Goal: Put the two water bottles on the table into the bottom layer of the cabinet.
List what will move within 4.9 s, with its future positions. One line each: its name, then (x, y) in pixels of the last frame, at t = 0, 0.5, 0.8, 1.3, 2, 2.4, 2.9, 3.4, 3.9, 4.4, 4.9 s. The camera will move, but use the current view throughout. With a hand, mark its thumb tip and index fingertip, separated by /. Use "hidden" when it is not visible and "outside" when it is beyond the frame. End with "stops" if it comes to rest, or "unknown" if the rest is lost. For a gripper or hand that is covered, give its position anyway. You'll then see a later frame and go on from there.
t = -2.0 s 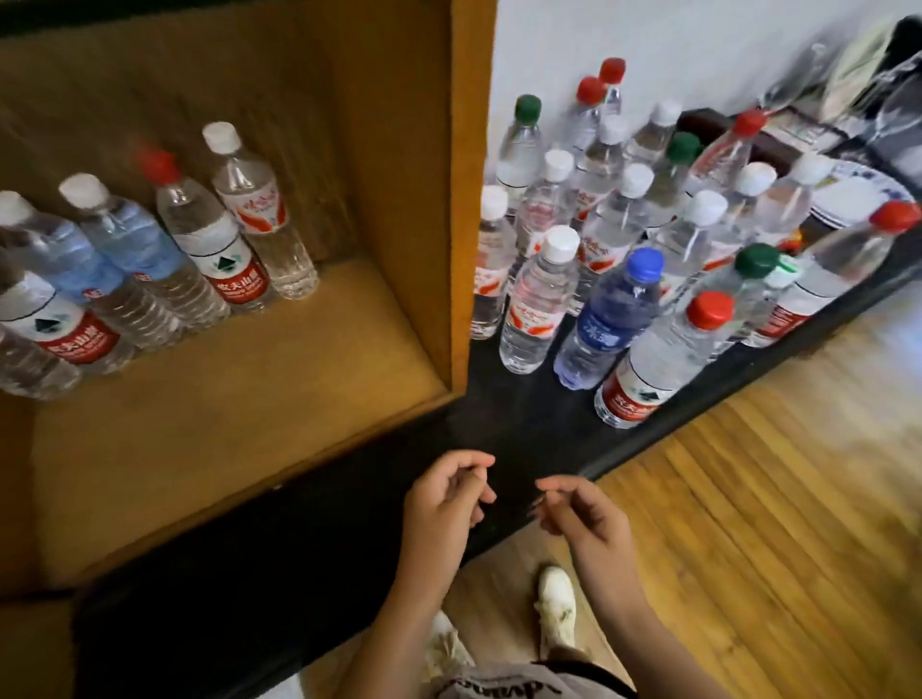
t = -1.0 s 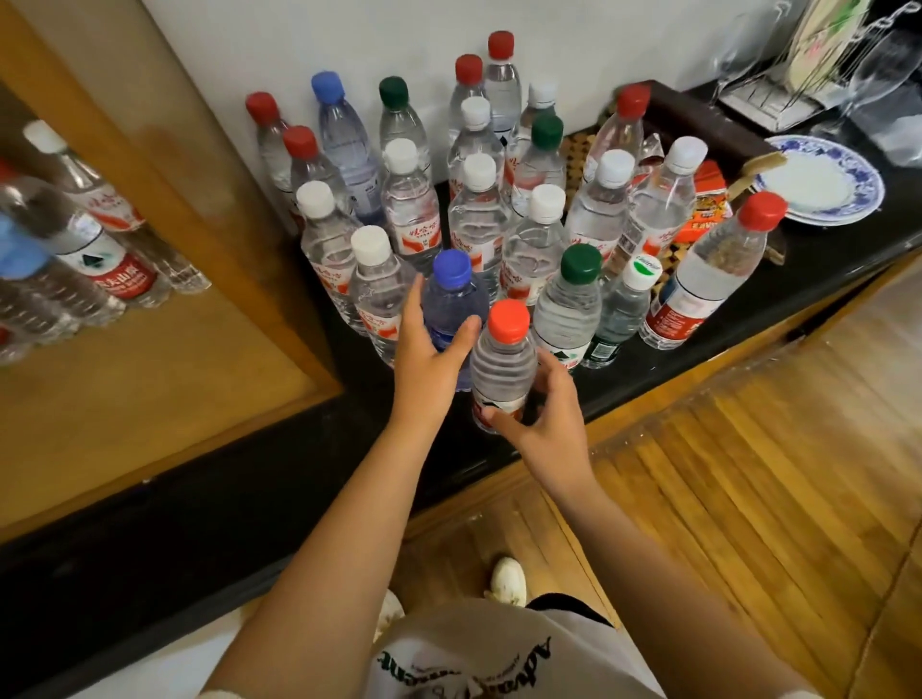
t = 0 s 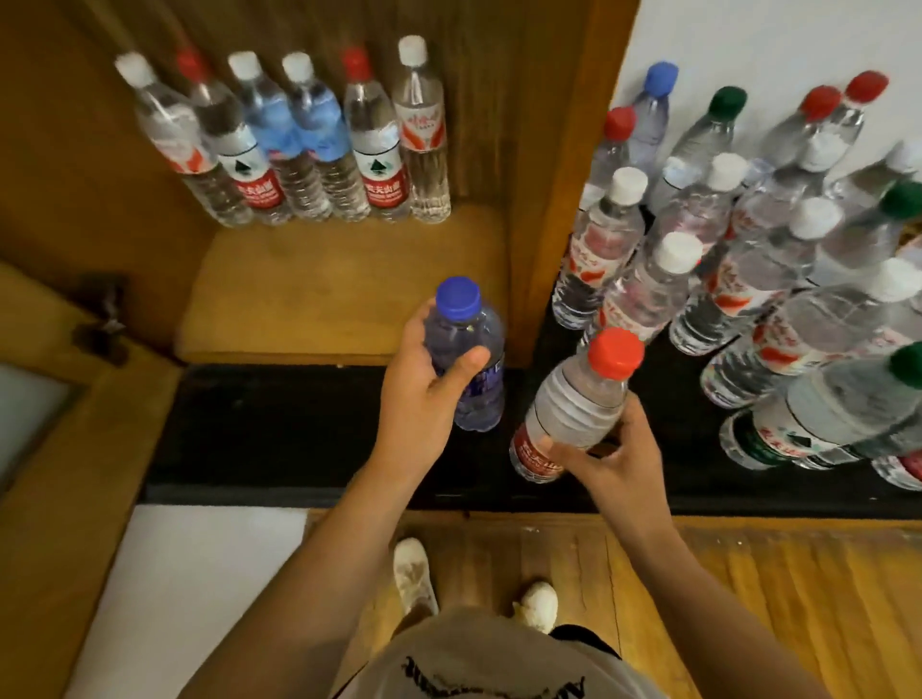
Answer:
blue-capped bottle with dark blue label: (467, 355) (233, 238) (212, 222) (209, 225) (230, 243) (237, 245) (240, 244) (243, 238) (212, 197) (198, 177) (200, 195)
red-capped bottle with red and white label: (571, 408) (435, 259) (448, 239) (461, 238) (477, 165) (480, 141) stops
left hand: (482, 347)/(452, 304) (236, 223)/(200, 196) (220, 203)/(179, 183) (227, 203)/(169, 186) (265, 270)/(231, 253) (267, 273)/(229, 257) (269, 274)/(227, 261) (248, 319)/(230, 297) (253, 354)/(233, 317) (255, 357)/(238, 320) (244, 376)/(238, 320)
right hand: (539, 445)/(581, 383) (402, 286)/(443, 241) (423, 260)/(462, 223) (426, 268)/(485, 261) (440, 183)/(488, 180) (442, 160)/(489, 150) (426, 199)/(464, 205) (226, 301)/(250, 249) (197, 248)/(221, 208) (185, 222)/(219, 193) (200, 247)/(232, 216)

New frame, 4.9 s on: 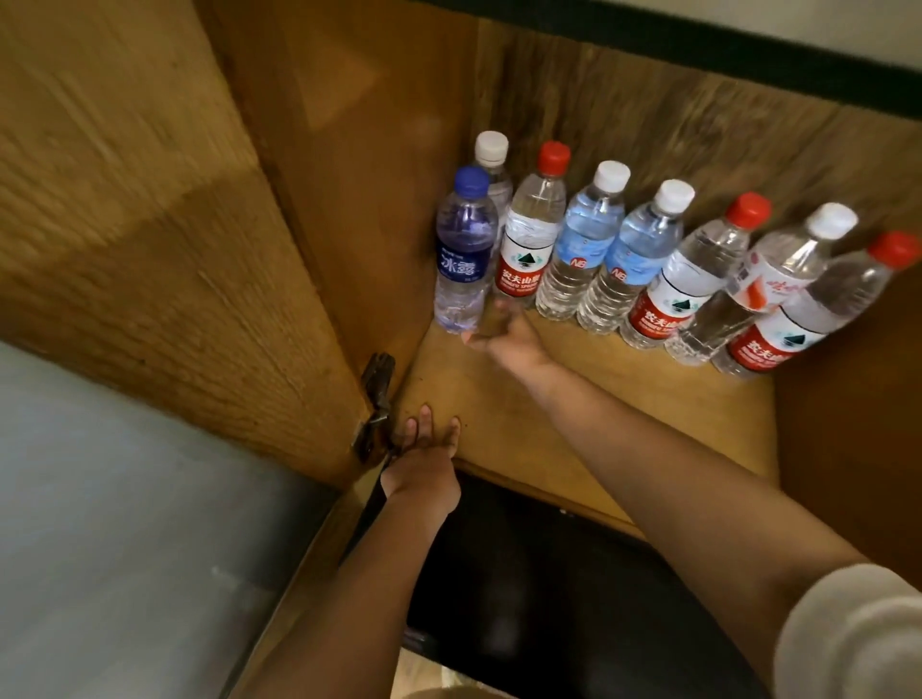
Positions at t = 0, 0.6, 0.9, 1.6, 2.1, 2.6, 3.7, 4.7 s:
white-capped bottle with orange-red label: outside outside outside outside outside outside (530, 389) (524, 257)
green-capped bottle with green and white label: outside outside outside outside outside outside (639, 422) (597, 321)
left hand: (448, 481)/(453, 411) (585, 562)/(591, 518) outside outside outside outside (558, 421)/(501, 372) (553, 298)/(490, 279)
right hand: (459, 335)/(490, 303) (720, 627)/(715, 604) outside outside outside outside (621, 467)/(674, 409) (579, 348)/(617, 292)

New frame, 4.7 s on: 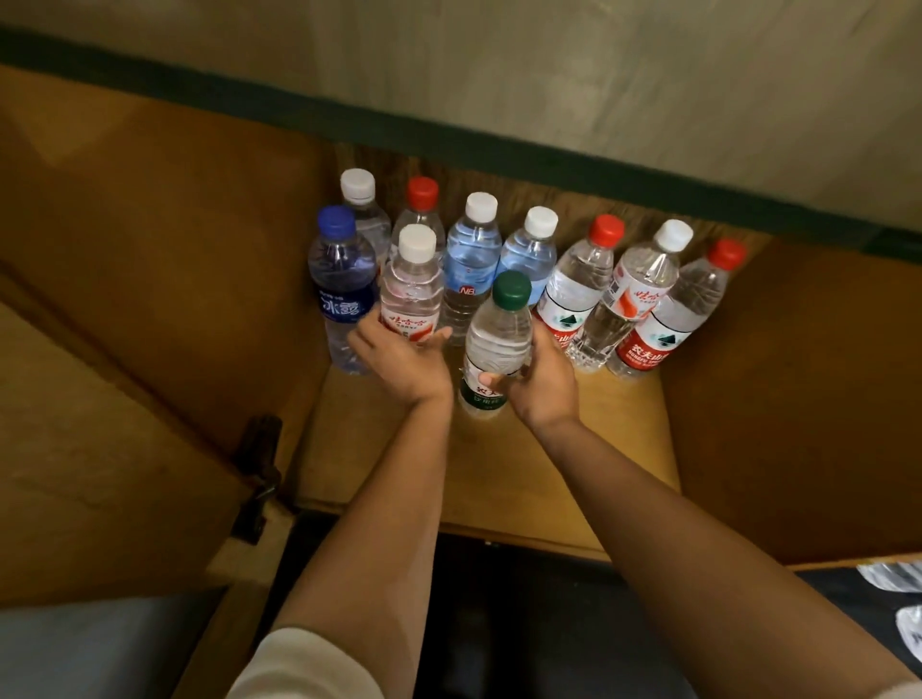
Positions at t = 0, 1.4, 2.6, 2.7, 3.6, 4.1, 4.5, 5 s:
green-capped bottle with green and white label: (497, 344) (465, 302) stops
left hand: (449, 328)/(383, 316) (400, 356)/(410, 341) (476, 455)/(480, 436) (514, 492)/(520, 475) outside outside outside outside
right hand: (480, 376)/(509, 316) (441, 331)/(490, 293) (552, 467)/(542, 430) (597, 511)/(582, 476) outside outside outside outside

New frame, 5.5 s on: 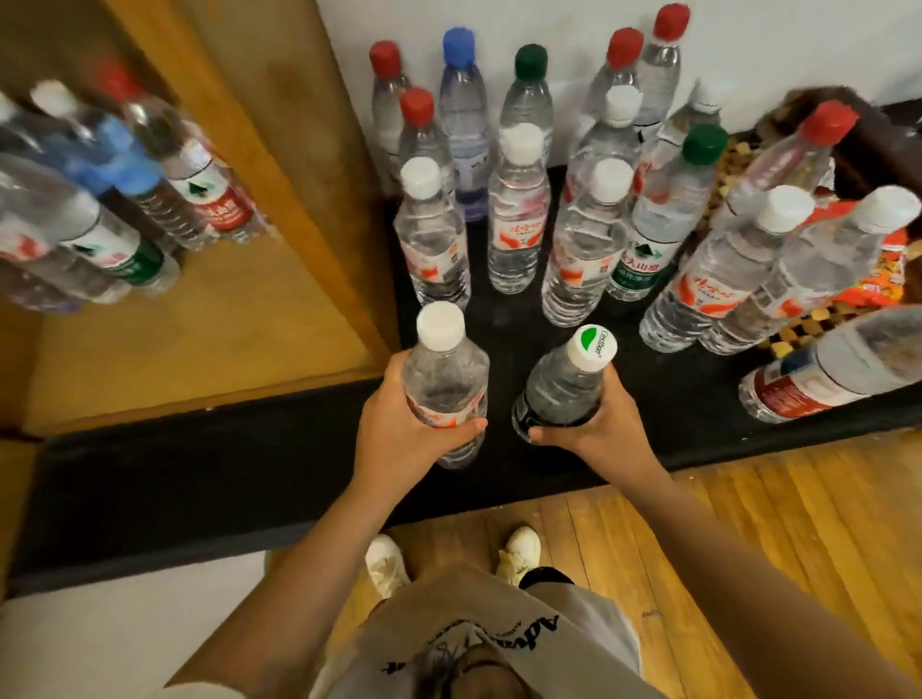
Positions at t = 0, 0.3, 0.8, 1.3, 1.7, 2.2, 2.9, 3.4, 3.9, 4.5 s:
white-capped bottle with orange-red label: (445, 383) (239, 382) (111, 305) (138, 294) (141, 301) (158, 298) (169, 210) (161, 213) (149, 202) (138, 212)
small bottle with white and green cap: (562, 385) (371, 385) (239, 323) (240, 330) (239, 331) (255, 329) (232, 226) (221, 224) (219, 217) (203, 215)
left hand: (486, 426)/(439, 351) (286, 417)/(225, 357) (163, 327)/(84, 292) (175, 323)/(110, 288) (144, 378)/(129, 353) (202, 360)/(160, 324) (207, 268)/(165, 251) (172, 268)/(199, 275) (167, 259)/(187, 262) (183, 281)/(209, 277)
right hand: (527, 435)/(560, 364) (361, 441)/(367, 365) (232, 377)/(242, 304) (223, 377)/(250, 308) (236, 387)/(282, 340) (245, 374)/(274, 318) (229, 270)/(253, 234) (214, 264)/(241, 215) (208, 256)/(243, 210) (212, 293)/(241, 245)

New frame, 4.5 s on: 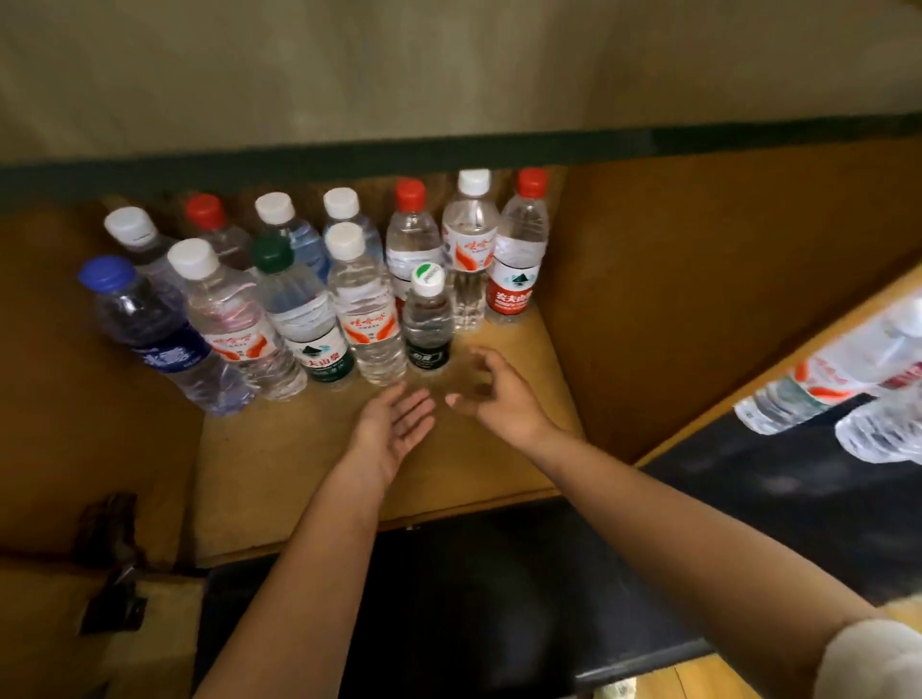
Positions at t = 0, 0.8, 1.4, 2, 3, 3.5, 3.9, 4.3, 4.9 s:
white-capped bottle with orange-red label: hidden (688, 356) (688, 356) (693, 362) (632, 547) (474, 422) (477, 395) (465, 403) (483, 342)
white-capped bottle with orange-red label: hidden (837, 365) (837, 365) (831, 366) (701, 524) (558, 407) (545, 404) (544, 405) (550, 358)
left hand: (403, 385)/(413, 379) (749, 489)/(730, 455) (748, 369)/(649, 328) (729, 368)/(666, 324) (673, 573)/(618, 500) (522, 446)/(444, 391) (539, 427)/(432, 359) (479, 461)/(447, 429) (486, 387)/(482, 388)
right hand: (446, 400)/(464, 348) outside (846, 416)/(868, 364) (807, 386)/(837, 339) (680, 566)/(698, 480) (543, 451)/(556, 376) (538, 443)/(540, 363) (548, 449)/(564, 411) (567, 384)/(559, 370)

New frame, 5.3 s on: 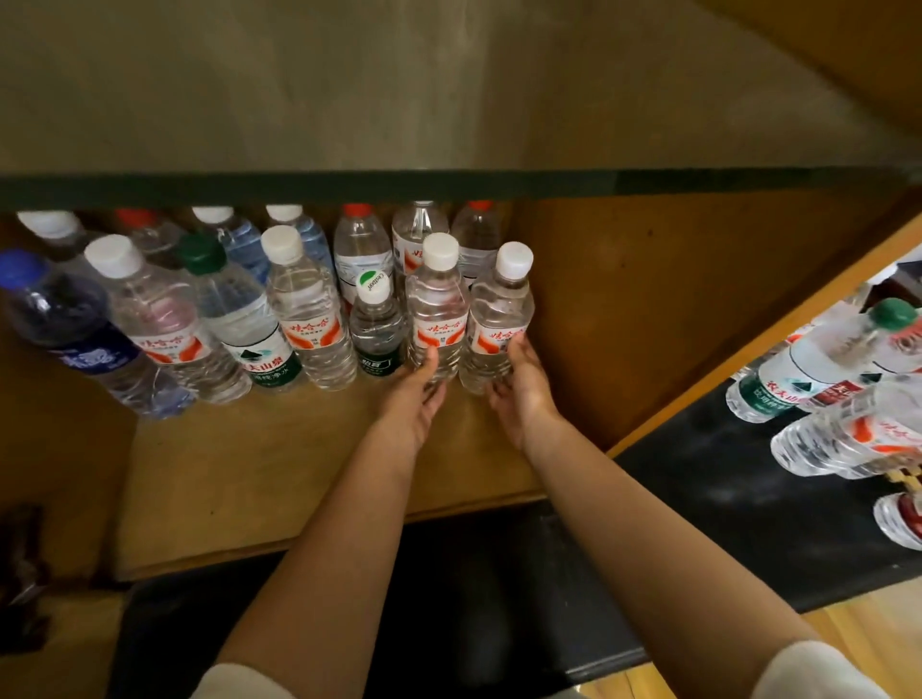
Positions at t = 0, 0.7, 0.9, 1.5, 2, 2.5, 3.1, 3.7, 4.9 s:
white-capped bottle with orange-red label: (496, 317) (487, 300) (489, 300) (489, 297) stops
white-capped bottle with orange-red label: (850, 431) (850, 431) (850, 431) (850, 431) (850, 431) (850, 431) (834, 401) (789, 428) (312, 516)
red-capped bottle with red and white label: (900, 519) (900, 519) (900, 519) (900, 519) (900, 519) (900, 519) (864, 475) (810, 464) (444, 460)
left hand: (441, 350)/(435, 352) (434, 333)/(431, 347) (431, 328)/(424, 340) (453, 358)/(446, 359) (542, 503)/(560, 495) (781, 575)/(805, 569) (906, 467)/(852, 396) (858, 478)/(805, 409) (369, 550)/(276, 509)
right hand: (507, 336)/(506, 330) (489, 317)/(495, 313) (493, 315)/(495, 309) (492, 324)/(490, 331) (612, 544)/(597, 526) outside/(909, 590) outside (889, 512)/outside (434, 586)/(441, 504)

